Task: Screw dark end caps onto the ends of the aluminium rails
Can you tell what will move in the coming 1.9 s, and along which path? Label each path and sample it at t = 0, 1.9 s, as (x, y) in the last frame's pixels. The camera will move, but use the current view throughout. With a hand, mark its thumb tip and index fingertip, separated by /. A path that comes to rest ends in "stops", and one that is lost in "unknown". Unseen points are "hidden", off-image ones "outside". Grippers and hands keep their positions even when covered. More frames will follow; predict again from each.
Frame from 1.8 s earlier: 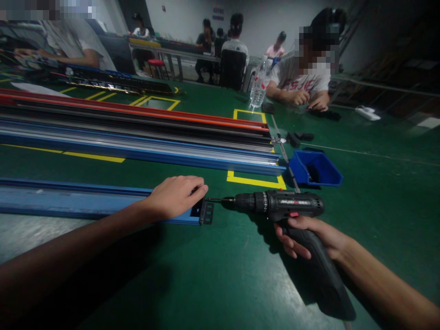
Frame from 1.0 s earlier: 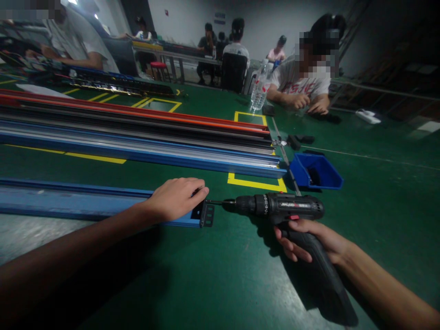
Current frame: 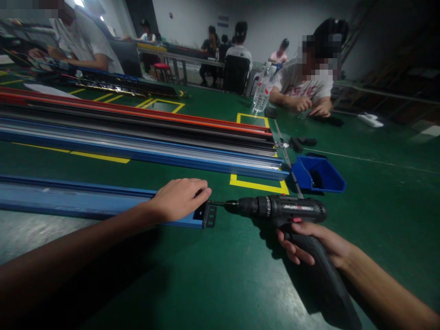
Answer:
black cordless drill: (297, 228) (318, 263)
blue aluminium rail with end cap: (98, 202) (38, 200)
right hand: (293, 225)/(283, 239) (315, 294)/(309, 276)

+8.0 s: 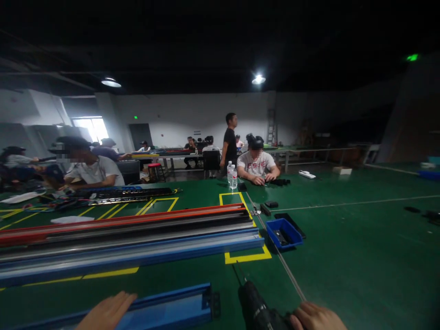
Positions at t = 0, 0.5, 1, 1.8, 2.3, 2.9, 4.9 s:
blue aluminium rail with end cap: (131, 318) outside outside (96, 328) outside outside outside
blue aluminium rail: (134, 256) (134, 256) (134, 256) (134, 256) (134, 256) (123, 260) (119, 285)
left hand: outside/(136, 298) (150, 326)/(150, 294) (185, 325)/(178, 293) (181, 294)/(180, 269) unknown

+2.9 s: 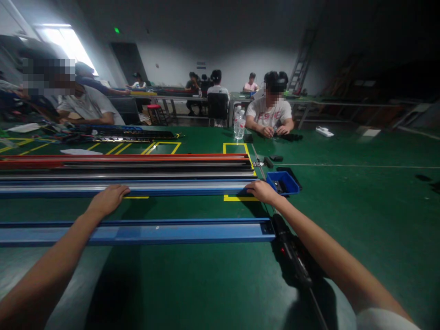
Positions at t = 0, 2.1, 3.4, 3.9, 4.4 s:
blue aluminium rail: (131, 190) (138, 206) stops
black and silver aluminium rail: (131, 176) (131, 176) (145, 177) (145, 184) (145, 190)
left hand: (129, 189)/(130, 191) (113, 206)/(116, 203) (140, 181)/(135, 183) (134, 188)/(128, 192) (128, 194)/(122, 195)
right hand: (246, 193)/(245, 188) (255, 183)/(254, 184) (250, 184)/(251, 181) (244, 192)/(254, 189) (250, 197)/(255, 198)

